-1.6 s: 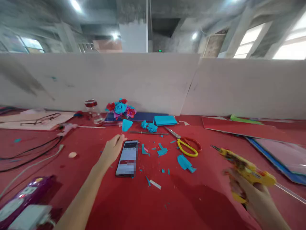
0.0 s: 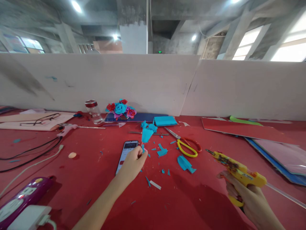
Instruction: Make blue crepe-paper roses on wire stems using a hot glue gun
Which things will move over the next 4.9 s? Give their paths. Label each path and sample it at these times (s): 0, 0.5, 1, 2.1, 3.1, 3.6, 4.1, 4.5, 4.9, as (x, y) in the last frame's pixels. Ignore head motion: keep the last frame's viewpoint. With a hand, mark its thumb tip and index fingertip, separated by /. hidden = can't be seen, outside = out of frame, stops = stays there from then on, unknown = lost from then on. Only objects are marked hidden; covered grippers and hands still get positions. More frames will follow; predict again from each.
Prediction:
blue crepe-paper rose on a wire stem: (147, 135) (155, 138) (175, 158) (176, 177) (170, 172) (153, 144) stops
blue crepe-paper petal: (184, 163) (184, 163) (184, 163) (184, 163) (184, 163) (184, 163) (180, 165) (178, 167) (175, 169)
small blue crepe-paper scrap: (162, 151) (162, 151) (162, 151) (162, 151) (162, 151) (162, 151) (161, 152) (159, 152) (182, 167)
left hand: (147, 151)/(139, 157) (151, 151)/(152, 157) (159, 161)/(160, 163) (158, 161)/(159, 166) (161, 163)/(158, 165) (145, 148)/(143, 149) stops
right hand: (225, 171)/(222, 178) (226, 173)/(224, 179) (225, 173)/(223, 180) (224, 173)/(223, 180) (228, 171)/(228, 169) unknown

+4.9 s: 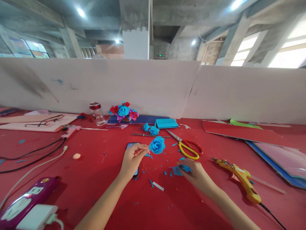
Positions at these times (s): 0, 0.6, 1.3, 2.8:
blue crepe-paper rose on a wire stem: (157, 145) (157, 143) (164, 145) (175, 177)
blue crepe-paper petal: (178, 171) (184, 166) (175, 166) (193, 187)
left hand: (149, 150)/(148, 151) (154, 154)/(152, 155) (162, 159)/(158, 162) (163, 165)/(164, 170)
right hand: (179, 168)/(177, 168) (182, 163)/(178, 165) (177, 166)/(176, 167) (241, 177)/(241, 183)

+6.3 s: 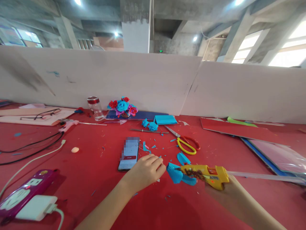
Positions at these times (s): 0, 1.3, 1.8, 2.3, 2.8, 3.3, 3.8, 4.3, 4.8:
blue crepe-paper rose on a wire stem: (175, 173) (172, 166) stops
blue crepe-paper petal: (189, 180) (189, 180) (191, 162) hidden hidden hidden hidden hidden hidden
left hand: (160, 165)/(161, 168) (157, 160)/(160, 162) (157, 160)/(160, 163) stops

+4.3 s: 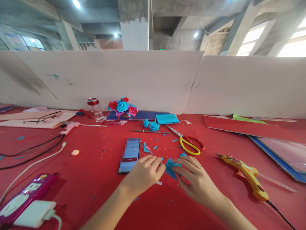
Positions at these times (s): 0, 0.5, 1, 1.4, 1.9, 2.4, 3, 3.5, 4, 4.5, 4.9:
blue crepe-paper rose on a wire stem: (173, 168) (174, 169) (174, 169) (175, 169) (174, 169) (176, 171) (177, 173) (177, 173) (179, 172) (176, 176) (182, 184)
left hand: (158, 164)/(162, 167) (159, 164)/(162, 167) (160, 164)/(163, 166) (158, 164)/(163, 164) (159, 165)/(164, 166) (161, 166)/(164, 168) (162, 167)/(166, 168) (162, 167)/(166, 168) (160, 166)/(166, 168) (161, 158)/(162, 166) (166, 166)/(169, 173)
right hand: (178, 173)/(171, 171) (178, 169)/(176, 169) (184, 167)/(179, 168) (185, 176)/(178, 170) (183, 176)/(178, 173) (189, 174)/(178, 169) (188, 177)/(177, 170) (189, 176)/(177, 171) (193, 171)/(181, 165) (204, 163)/(193, 159) (204, 171)/(194, 158)

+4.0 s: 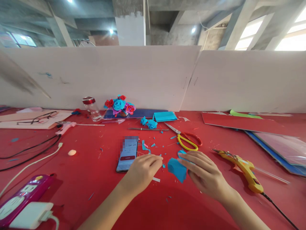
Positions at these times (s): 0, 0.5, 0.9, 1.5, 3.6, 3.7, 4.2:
yellow hot glue gun: (242, 165) (242, 165) (242, 165) (242, 165) hidden (221, 176) (207, 173)
blue crepe-paper rose on a wire stem: (177, 169) (173, 173) (179, 181) (182, 184) (181, 166) (179, 165) (177, 166)
left hand: (157, 163)/(163, 165) (158, 156)/(159, 164) (164, 164)/(166, 170) (162, 167)/(169, 173) (159, 160)/(165, 163) stops
right hand: (191, 167)/(179, 162) (201, 160)/(190, 156) (200, 168)/(191, 155) (193, 180)/(180, 177) unknown

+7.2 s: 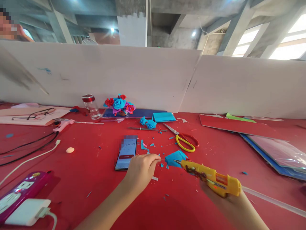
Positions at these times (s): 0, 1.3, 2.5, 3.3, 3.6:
yellow hot glue gun: (212, 176) (208, 180) (207, 173) stops
blue crepe-paper rose on a wire stem: (175, 159) (175, 156) (169, 143) stops
left hand: (155, 159)/(161, 161) (157, 157)/(160, 160) (161, 155)/(157, 156) stops
right hand: (201, 180)/(198, 182) (198, 186)/(195, 188) (197, 176)/(197, 183) (196, 177)/(197, 183) (197, 177)/(201, 186)

